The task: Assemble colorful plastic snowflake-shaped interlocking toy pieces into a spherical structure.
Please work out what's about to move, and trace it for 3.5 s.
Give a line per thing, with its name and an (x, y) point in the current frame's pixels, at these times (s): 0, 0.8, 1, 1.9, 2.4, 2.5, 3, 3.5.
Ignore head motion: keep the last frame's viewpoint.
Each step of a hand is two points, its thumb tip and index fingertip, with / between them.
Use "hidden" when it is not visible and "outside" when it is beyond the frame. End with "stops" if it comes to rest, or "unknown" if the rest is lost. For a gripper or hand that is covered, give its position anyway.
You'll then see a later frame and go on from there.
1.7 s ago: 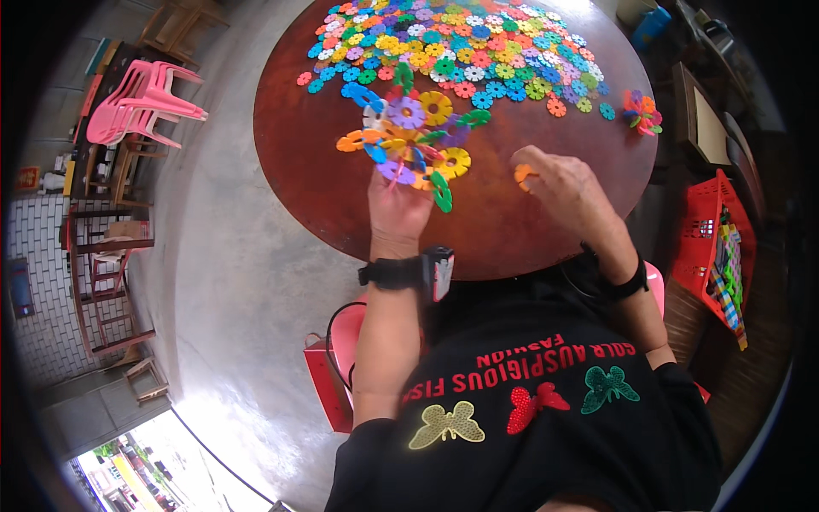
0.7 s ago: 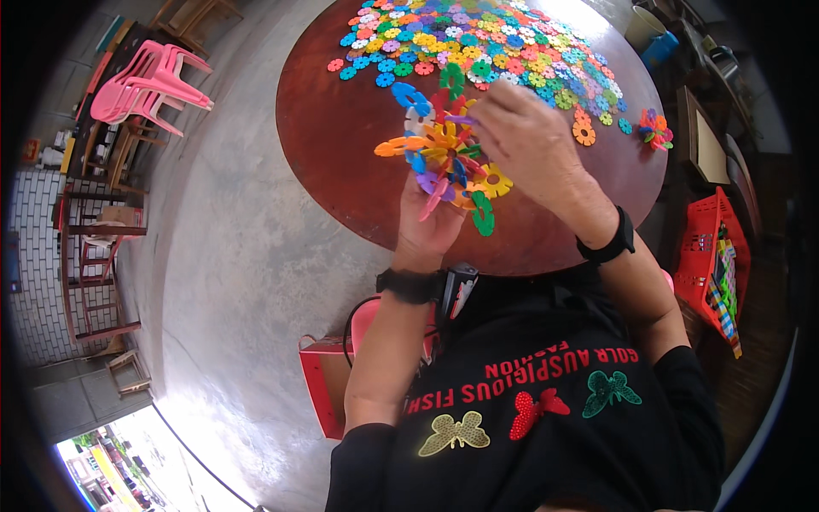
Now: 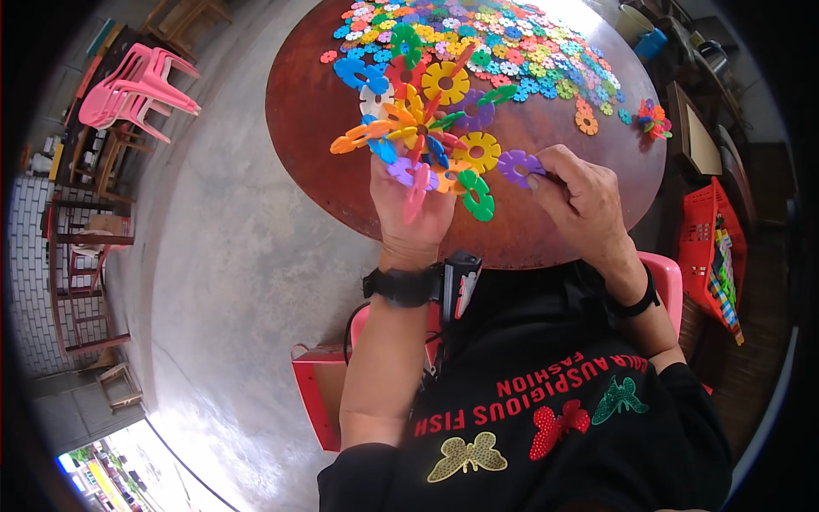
large multicolored snowflake structure: (422, 125) (433, 132) (431, 130) (437, 134) (447, 139) (451, 141) (443, 141) (396, 111)
orange snowflake piece: (586, 123) (586, 123) (586, 123) (582, 111) (480, 139) (467, 141) (426, 127) (393, 119)
purple snowflake piece: (517, 166) (520, 171) (521, 165) (511, 183) (520, 186) (524, 191) (529, 193) (467, 118)
left hand: (379, 137)/(411, 107) (404, 147)/(419, 122) (398, 140)/(436, 112) (396, 132)/(430, 106) (413, 135)/(447, 115) (417, 139)/(452, 117) (419, 137)/(450, 114) (367, 126)/(397, 96)
right hand: (534, 175)/(544, 166) (528, 181)/(543, 177) (531, 174)/(545, 171) (595, 119)/(603, 115) (502, 117)/(499, 106) (488, 116)/(487, 106) (466, 137)/(461, 114) (489, 146)/(504, 119)

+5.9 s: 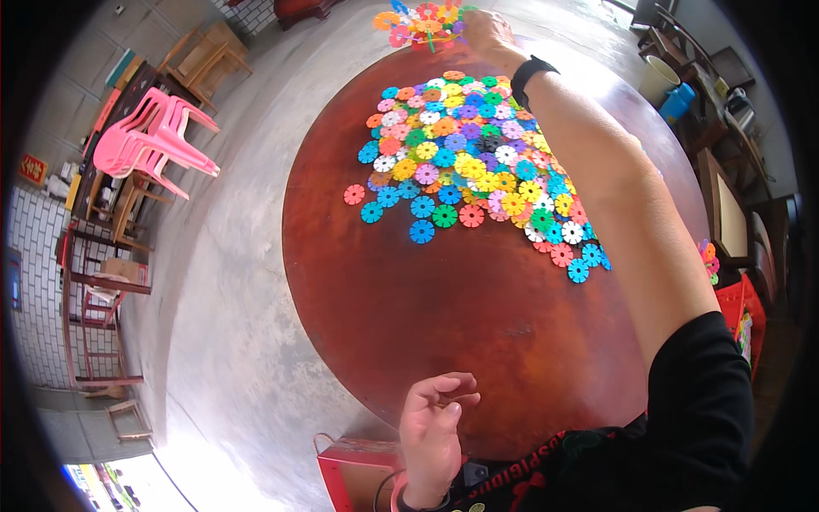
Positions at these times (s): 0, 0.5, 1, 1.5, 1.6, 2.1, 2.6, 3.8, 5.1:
large multicolored snowflake structure: (422, 23) (381, 71) (407, 60) stops
pile of loose snowflake pieces: (471, 156) (471, 156) (471, 156) (481, 170) (486, 175) (490, 188) (511, 178) (534, 187) (557, 197)
left hand: (445, 401)/(441, 378) (448, 400)/(442, 378) (450, 404)/(442, 380) (469, 388)/(466, 366) (472, 380)/(471, 359) (463, 372)/(463, 355) (461, 375)/(465, 360) (457, 349)/(457, 333) (465, 333)/(466, 319)
right hand: (463, 30)/(452, 21) (431, 64)/(430, 52) (349, 120)/(347, 101) (394, 159)/(388, 128) (407, 166)/(399, 133) (397, 187)/(400, 163) (331, 186)/(352, 143) (397, 228)/(391, 212) (521, 248)/(497, 232)

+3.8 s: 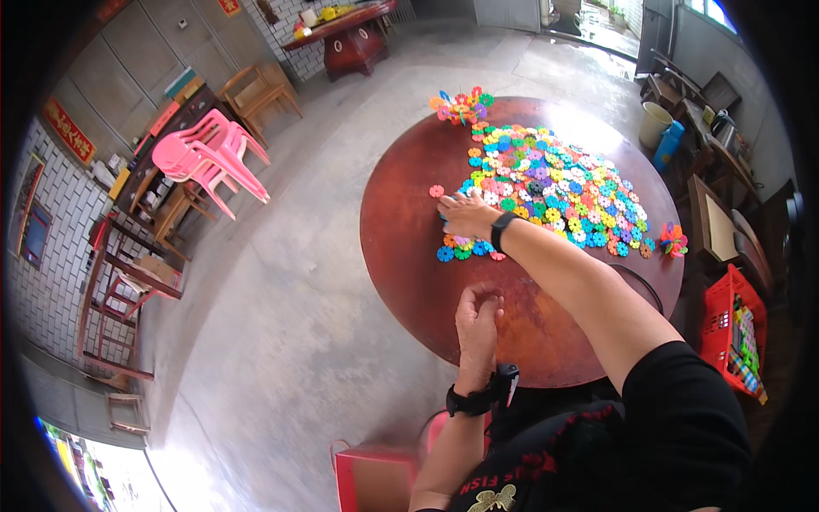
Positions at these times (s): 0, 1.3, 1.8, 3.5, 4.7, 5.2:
left hand: (493, 294)/(493, 282) (499, 289)/(499, 279) (548, 311)/(566, 305) (506, 297)/(508, 287) (509, 297)/(511, 286) (506, 299)/(505, 290)
right hand: (449, 228)/(445, 218) (538, 236)/(521, 224) (394, 216)/(373, 235) (563, 229)/(560, 214) (613, 232)/(603, 207) (619, 240)/(616, 224)

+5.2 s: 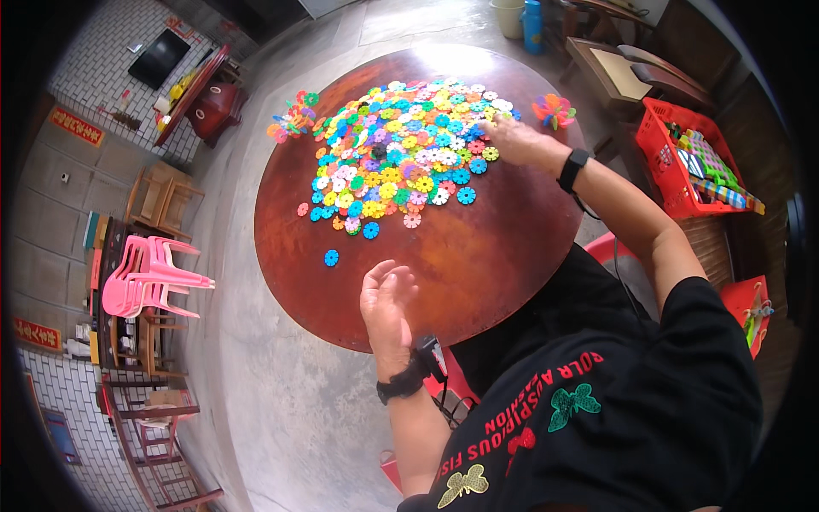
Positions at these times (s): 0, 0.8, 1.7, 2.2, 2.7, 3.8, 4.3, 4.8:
pile of loose snowflake pieces: (403, 147) (394, 151) (382, 157) (381, 159) (384, 167) (390, 161) stops
black snowflake piece: hidden hidden hidden hidden hidden hidden (465, 264) (402, 261)
left hand: (391, 270)/(389, 260) (394, 269)/(393, 258) (375, 266)/(372, 257) (361, 272)/(357, 264) (364, 270)/(361, 262) (370, 262)/(366, 254) (448, 260)/(468, 249) (401, 254)/(406, 252)
right hand: (499, 142)/(489, 128) (429, 163)/(420, 140) (379, 204)/(361, 182) (360, 244)/(339, 229) (420, 227)/(394, 204) (407, 186)/(405, 182) (467, 267)/(457, 250) (455, 235)/(441, 217)

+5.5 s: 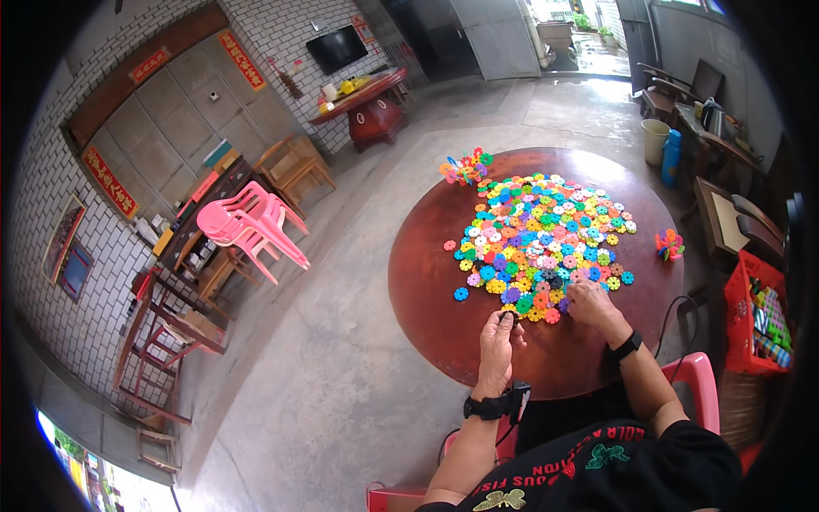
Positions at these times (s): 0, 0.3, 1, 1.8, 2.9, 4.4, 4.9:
black snowflake piece: (508, 316) (511, 319) (514, 321) (511, 321) (528, 316) (532, 321) (534, 325)
brown snowflake piece: hidden hidden (562, 301) (546, 318) stops
left hand: (510, 312)/(514, 313) (516, 311)/(519, 314) (519, 312)/(523, 318) (518, 313)/(519, 319) (528, 311)/(534, 318) (534, 315)/(535, 318) (538, 319)/(534, 326)
right hand: (573, 301)/(574, 295) (561, 292)/(567, 288) (565, 299)/(565, 296) (548, 317)/(554, 313) (552, 308)/(548, 307) (549, 308)/(546, 309) (551, 313)/(549, 314)

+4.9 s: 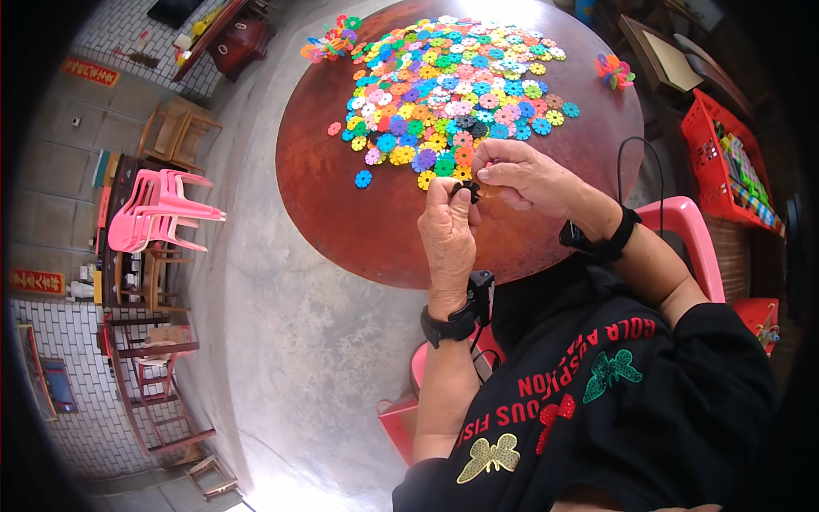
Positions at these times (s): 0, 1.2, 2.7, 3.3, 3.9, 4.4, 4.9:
black snowflake piece: (466, 192) (437, 190) (472, 192) (473, 193) (471, 190) (481, 190) (490, 199)
brown snowflake piece: (477, 179) (454, 193) stops
left hand: (468, 182)/(466, 192) (435, 184)/(438, 186) (472, 185)/(470, 188) (473, 184)/(474, 191) (474, 182)/(474, 187) (485, 184)/(484, 187) (490, 188)/(486, 199)
right hand: (484, 170)/(482, 173) (502, 125)/(494, 108) (497, 179)/(492, 178) (495, 177)/(493, 176) (500, 169)/(503, 184) (504, 170)/(508, 195) (513, 185)/(509, 198)

